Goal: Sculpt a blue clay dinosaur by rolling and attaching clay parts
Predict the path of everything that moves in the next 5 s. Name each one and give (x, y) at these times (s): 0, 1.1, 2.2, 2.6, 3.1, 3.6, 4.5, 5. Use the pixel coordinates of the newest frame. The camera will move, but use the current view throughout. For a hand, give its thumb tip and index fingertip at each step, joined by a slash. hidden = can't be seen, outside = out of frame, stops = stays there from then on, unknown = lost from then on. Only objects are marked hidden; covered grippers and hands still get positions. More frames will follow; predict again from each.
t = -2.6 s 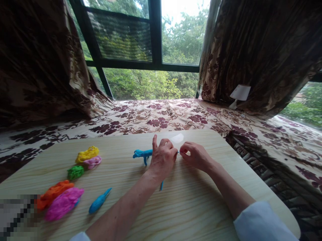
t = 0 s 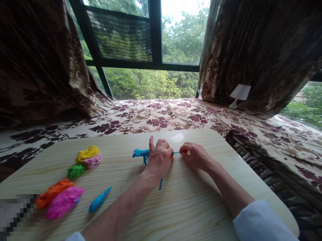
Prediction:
right hand: (184, 153)/(182, 155) (178, 154)/(176, 155) (179, 154)/(176, 150) (177, 154)/(174, 155) (178, 153)/(175, 153) (180, 152)/(178, 152) stops

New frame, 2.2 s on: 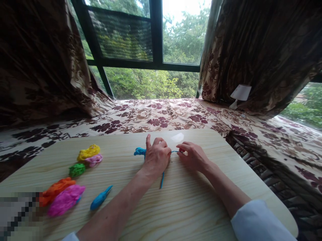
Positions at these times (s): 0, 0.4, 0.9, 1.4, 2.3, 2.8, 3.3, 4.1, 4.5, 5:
blue clay dinosaur: (143, 152) (144, 151) (144, 151) (144, 152) (146, 152) (145, 152) (160, 152) (153, 151) (156, 150) (158, 149)
left hand: (171, 152)/(172, 155) (172, 152)/(172, 156) (172, 152)/(173, 154) (172, 153)/(174, 152) (173, 152)/(175, 154) (172, 151)/(174, 153) (164, 149)/(167, 142) (146, 153)/(150, 150) (149, 153)/(153, 149) (150, 152)/(154, 149)
right hand: (179, 153)/(176, 149) (177, 153)/(174, 155) (178, 153)/(175, 152) (181, 151)/(178, 151) (179, 153)/(178, 152) (181, 154)/(179, 151) (188, 146)/(183, 145) (181, 149)/(178, 151) (177, 152)/(174, 150) (175, 147)/(172, 153)

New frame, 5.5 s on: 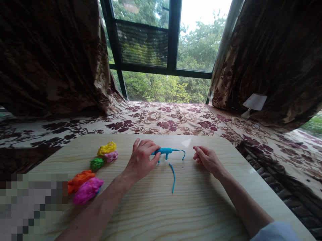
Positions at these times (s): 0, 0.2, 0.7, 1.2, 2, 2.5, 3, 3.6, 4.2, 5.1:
thin blue clay strip: (175, 177) (175, 177) (175, 177) (175, 177) (175, 177) (175, 177) (166, 174) (162, 182) (95, 203) (102, 205)
left hand: (159, 153)/(163, 150) (160, 153)/(163, 149) (155, 146)/(159, 143) (138, 145)/(142, 142) (143, 150)/(145, 149) (136, 145)/(139, 145) (114, 139)/(119, 138) (103, 139)/(111, 137) (105, 139)/(112, 137) (117, 142)/(124, 140)
right hand: (196, 147)/(192, 150) (196, 148)/(192, 149) (196, 149)/(192, 150) (194, 150)/(191, 150) (194, 152)/(191, 151) (176, 170)/(179, 175) (173, 173)/(174, 178) (163, 179)/(164, 179) (104, 198)/(104, 204) (153, 159)/(144, 153)

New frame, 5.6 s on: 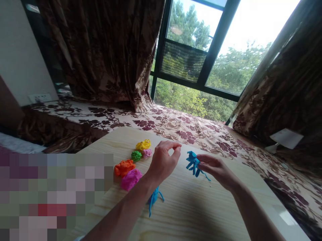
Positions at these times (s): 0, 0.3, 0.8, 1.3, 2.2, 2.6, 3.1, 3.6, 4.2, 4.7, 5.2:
blue clay dinosaur: (194, 163) (199, 162) (199, 161) (195, 162) (197, 160) (193, 155) (187, 148) (188, 147) (191, 154) (193, 158) (194, 158)
left hand: (179, 148)/(182, 146) (190, 150)/(193, 149) (192, 153)/(195, 158) (190, 154)/(191, 166) (192, 155)/(191, 159) (193, 156)/(194, 153) (184, 149)/(184, 147) (185, 149)/(185, 148) (190, 155)/(189, 153) (193, 158)/(192, 156) (193, 159)/(193, 156)
right hand: (199, 166)/(193, 159) (205, 164)/(198, 157) (207, 163)/(200, 156) (203, 165)/(196, 157) (203, 164)/(199, 155) (211, 156)/(202, 151) (224, 154)/(220, 151) (215, 154)/(213, 158) (228, 176)/(220, 168) (227, 179)/(220, 172) (226, 180)/(222, 175)

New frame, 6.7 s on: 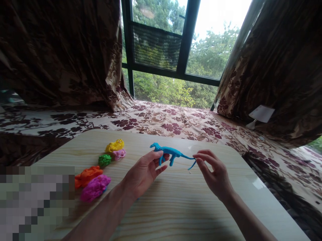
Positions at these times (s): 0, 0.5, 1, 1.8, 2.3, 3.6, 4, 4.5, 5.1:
right hand: (199, 162)/(194, 159) (197, 162)/(193, 162) (197, 165)/(195, 155) (195, 166)/(191, 162) (196, 165)/(194, 158) (191, 168)/(188, 164) (192, 168)/(189, 164) (195, 164)/(192, 162) (195, 164)/(193, 161)

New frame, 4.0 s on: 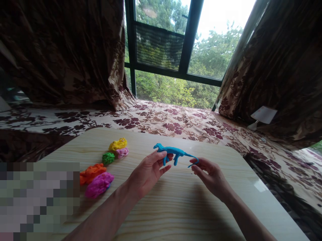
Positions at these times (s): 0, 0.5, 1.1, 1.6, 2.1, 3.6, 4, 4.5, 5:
blue clay dinosaur: (173, 151) (173, 150) (171, 149) (172, 151) (172, 151) (173, 151) (173, 150) (178, 157) (182, 163)
left hand: (165, 154)/(167, 151) (165, 154)/(166, 152) (163, 152)/(165, 150) (165, 154)/(166, 152) (165, 154)/(166, 152) (165, 154)/(167, 152) (165, 154)/(166, 152) (173, 159)/(173, 156) (184, 168)/(182, 162)
right hand: (194, 167)/(191, 164) (197, 163)/(194, 162) (197, 163)/(195, 160) (197, 163)/(195, 165) (199, 162)/(195, 161) (195, 167)/(192, 170) (201, 161)/(200, 149) (197, 165)/(193, 163) (190, 170)/(185, 158)

